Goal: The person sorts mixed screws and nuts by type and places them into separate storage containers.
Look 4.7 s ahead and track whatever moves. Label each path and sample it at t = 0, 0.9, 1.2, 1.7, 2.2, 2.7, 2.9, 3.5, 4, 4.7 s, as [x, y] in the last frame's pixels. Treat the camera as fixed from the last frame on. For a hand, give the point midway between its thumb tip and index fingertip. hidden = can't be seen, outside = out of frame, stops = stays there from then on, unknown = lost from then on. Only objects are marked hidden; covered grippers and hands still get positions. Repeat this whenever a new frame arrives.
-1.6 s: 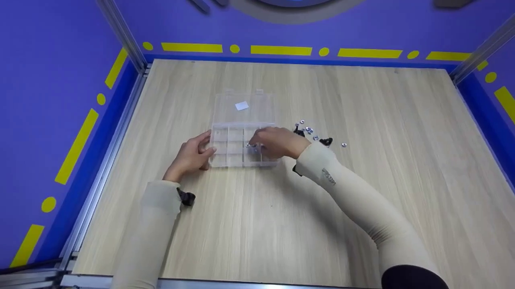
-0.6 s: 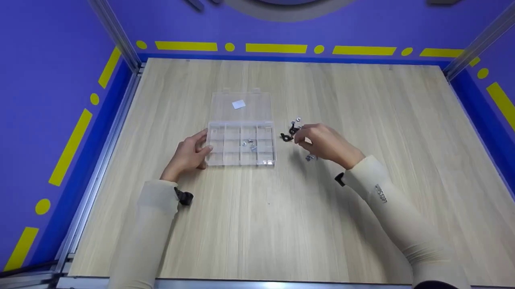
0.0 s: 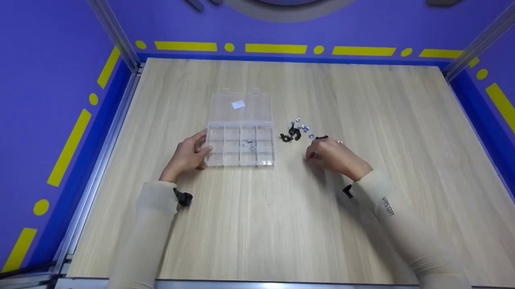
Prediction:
small silver screw: [307, 158] [304, 161] [304, 161] [300, 150] [281, 138] [256, 131] [250, 132] [246, 141] [245, 145] hidden
right hand: [311, 162] [308, 166] [310, 165] [305, 155] [286, 143] [266, 136] [264, 136] [256, 144] [254, 149] [257, 150]

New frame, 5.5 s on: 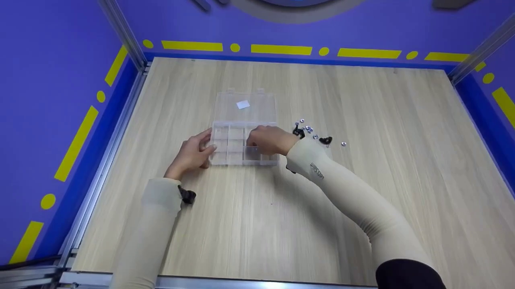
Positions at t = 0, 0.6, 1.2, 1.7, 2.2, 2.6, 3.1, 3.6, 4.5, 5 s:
black wing nut: [326, 140] [326, 140] [326, 140] [326, 140] [326, 140] [325, 140] [325, 140] [327, 135] [295, 121] [266, 122]
right hand: [260, 152] [256, 143] [293, 133] [316, 136] [326, 140] [327, 142] [329, 142] [331, 139] [292, 125] [266, 128]

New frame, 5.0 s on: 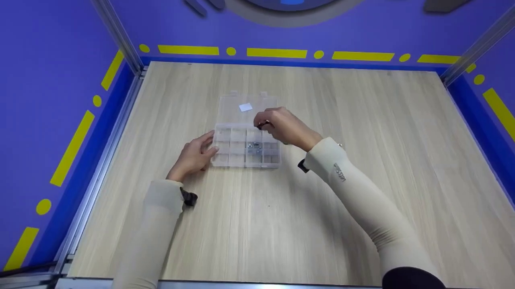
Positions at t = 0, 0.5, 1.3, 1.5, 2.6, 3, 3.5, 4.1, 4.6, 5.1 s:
black wing nut: [262, 124] [236, 129] [222, 145] stops
right hand: [263, 130] [240, 135] [227, 149] [226, 151] [228, 142] [258, 132] [286, 139] [289, 146] stops

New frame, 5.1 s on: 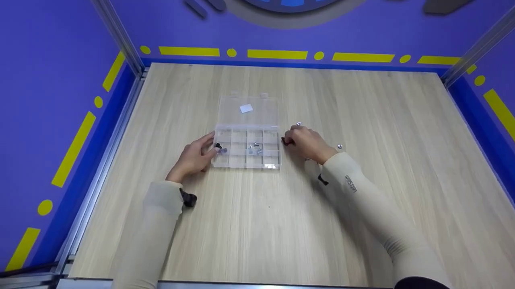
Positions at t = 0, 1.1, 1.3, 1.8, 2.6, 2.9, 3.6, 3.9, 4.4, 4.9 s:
black wing nut: [286, 141] [286, 138] [286, 138] [286, 136] [288, 131] [284, 127] [255, 123] [242, 127] [228, 134] [222, 140]
right hand: [292, 147] [291, 142] [291, 142] [291, 139] [288, 135] [284, 133] [258, 129] [245, 132] [231, 139] [227, 145]

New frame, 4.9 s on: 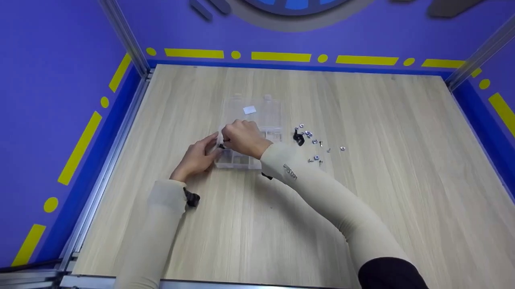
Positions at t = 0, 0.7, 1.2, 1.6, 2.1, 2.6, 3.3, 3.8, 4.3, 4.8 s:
right hand: [230, 146] [229, 147] [231, 147] [230, 145] [231, 146] [235, 133] [278, 124] [297, 136] [296, 140] [296, 141]

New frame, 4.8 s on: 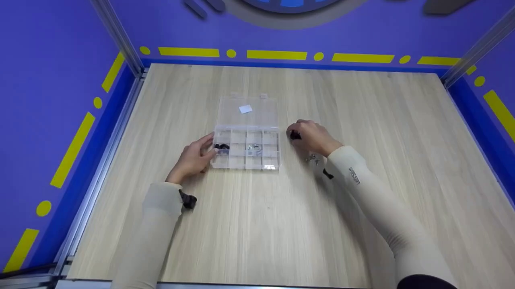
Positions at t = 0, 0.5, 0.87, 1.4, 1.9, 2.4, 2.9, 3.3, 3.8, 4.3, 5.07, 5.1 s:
black wing nut: [294, 135] [294, 135] [296, 133] [296, 131] [293, 134] [289, 131] [277, 128] [263, 129] [248, 132] [231, 135] [223, 140] [223, 140]
right hand: [293, 140] [295, 139] [294, 139] [292, 138] [294, 140] [289, 137] [277, 135] [263, 137] [249, 141] [234, 143] [226, 147] [225, 147]

